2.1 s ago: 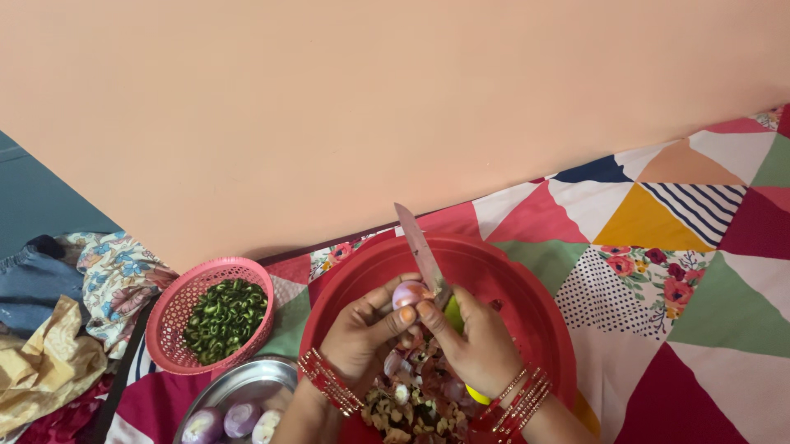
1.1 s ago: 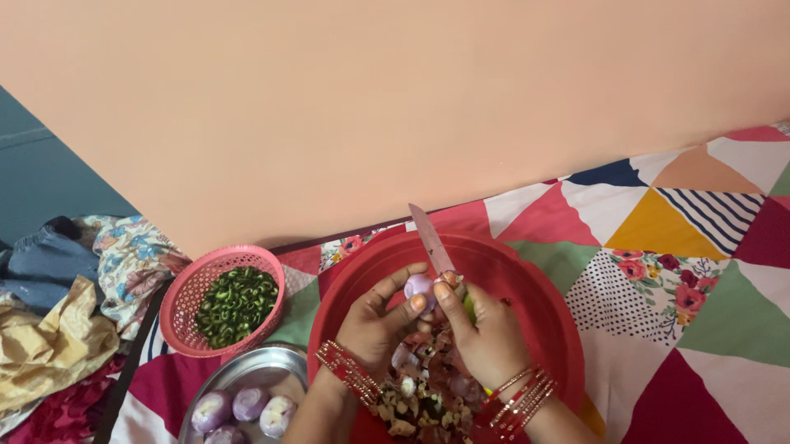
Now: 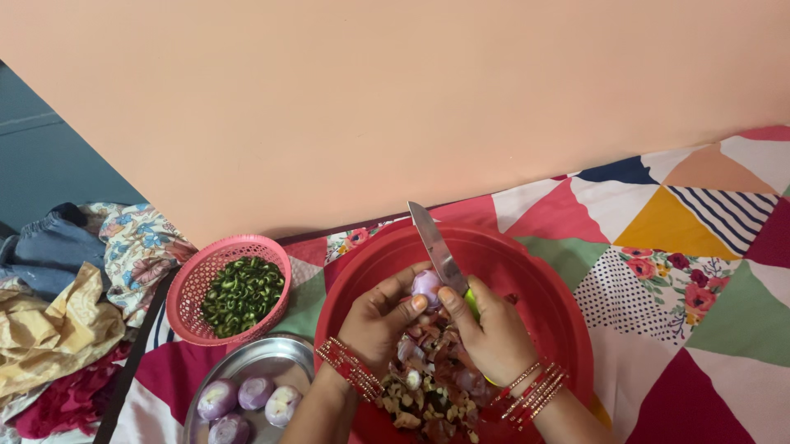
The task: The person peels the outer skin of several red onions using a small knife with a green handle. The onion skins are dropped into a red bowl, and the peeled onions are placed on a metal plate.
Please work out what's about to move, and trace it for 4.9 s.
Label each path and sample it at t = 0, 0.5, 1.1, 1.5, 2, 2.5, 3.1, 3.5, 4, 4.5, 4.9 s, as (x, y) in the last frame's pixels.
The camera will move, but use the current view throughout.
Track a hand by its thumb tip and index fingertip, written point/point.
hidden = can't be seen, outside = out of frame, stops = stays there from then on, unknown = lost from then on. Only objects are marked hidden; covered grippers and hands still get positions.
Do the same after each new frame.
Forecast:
green-handled knife: (453, 277) (472, 274) (456, 279) (455, 280) (452, 281) (447, 282) (456, 285) (442, 288) (459, 280) stops
small red onion: (427, 287) (413, 274) (414, 280) (424, 282) (424, 293) (424, 296) (425, 299) (419, 301) (411, 274) (428, 279) (419, 273)
left hand: (422, 301)/(428, 270) (397, 283)/(408, 256) (398, 287)/(414, 259) (410, 294)/(420, 258) (409, 295)/(428, 270) (411, 288)/(429, 277) (412, 284)/(435, 289) (408, 283)/(430, 284) (394, 280)/(408, 253) (408, 286)/(425, 259) (403, 284)/(411, 257)
right hand: (445, 294)/(452, 298) (455, 290)/(464, 296) (449, 291)/(454, 307) (445, 290)/(443, 297) (444, 292)/(437, 284) (446, 292)/(448, 311) (444, 301)/(441, 288) (436, 299)/(444, 322) (446, 301)/(448, 288) (454, 285)/(454, 305) (455, 287)/(453, 307)

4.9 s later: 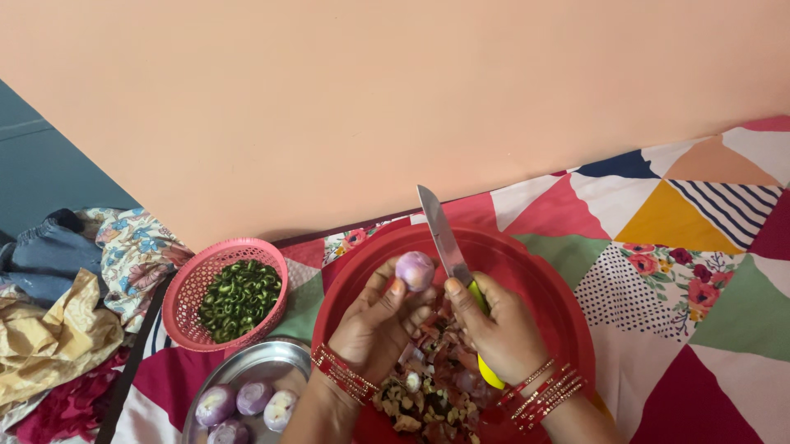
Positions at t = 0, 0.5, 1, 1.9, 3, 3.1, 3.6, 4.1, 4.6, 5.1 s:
green-handled knife: (459, 274) (459, 276) (457, 276) (459, 272) (476, 266) (460, 272) (453, 278) (455, 272) (450, 272) (464, 273)
small red onion: (415, 271) (428, 281) (428, 281) (428, 280) (413, 269) (413, 274) (427, 291) (426, 279) (424, 278) (403, 267)
left hand: (398, 283)/(407, 256) (424, 300)/(433, 259) (434, 301)/(424, 261) (424, 297)/(423, 255) (395, 280)/(408, 249) (397, 281)/(414, 252) (415, 289)/(436, 273) (411, 278)/(434, 267) (411, 277)/(428, 265) (385, 274)/(400, 252)
right hand: (452, 285)/(450, 305) (445, 286)/(440, 286) (453, 279)/(447, 294) (449, 284)/(439, 291) (457, 276)/(457, 286) (445, 289)/(449, 293) (450, 288)/(441, 293) (448, 286)/(455, 309) (445, 286)/(442, 303) (448, 291)/(452, 293)

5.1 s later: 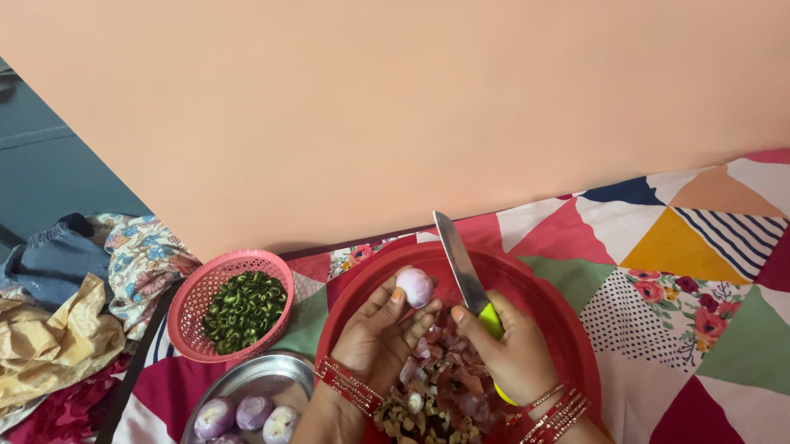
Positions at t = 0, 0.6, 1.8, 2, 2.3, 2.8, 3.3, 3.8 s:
small red onion: (415, 287) (439, 306) (446, 297) (450, 300) (445, 299) (440, 300) (435, 298) (432, 306)
left hand: (398, 294)/(411, 272) (428, 314)/(439, 283) (444, 306)/(450, 272) (442, 303)/(452, 275) (442, 306)/(455, 273) (448, 322)/(442, 275) (444, 312)/(437, 284) (432, 316)/(438, 286)
right hand: (459, 314)/(461, 315) (446, 328)/(462, 319) (467, 306)/(446, 328) (478, 295)/(475, 343) (469, 308)/(452, 319) (475, 298)/(462, 316) (473, 297)/(475, 332) (443, 331)/(458, 315)

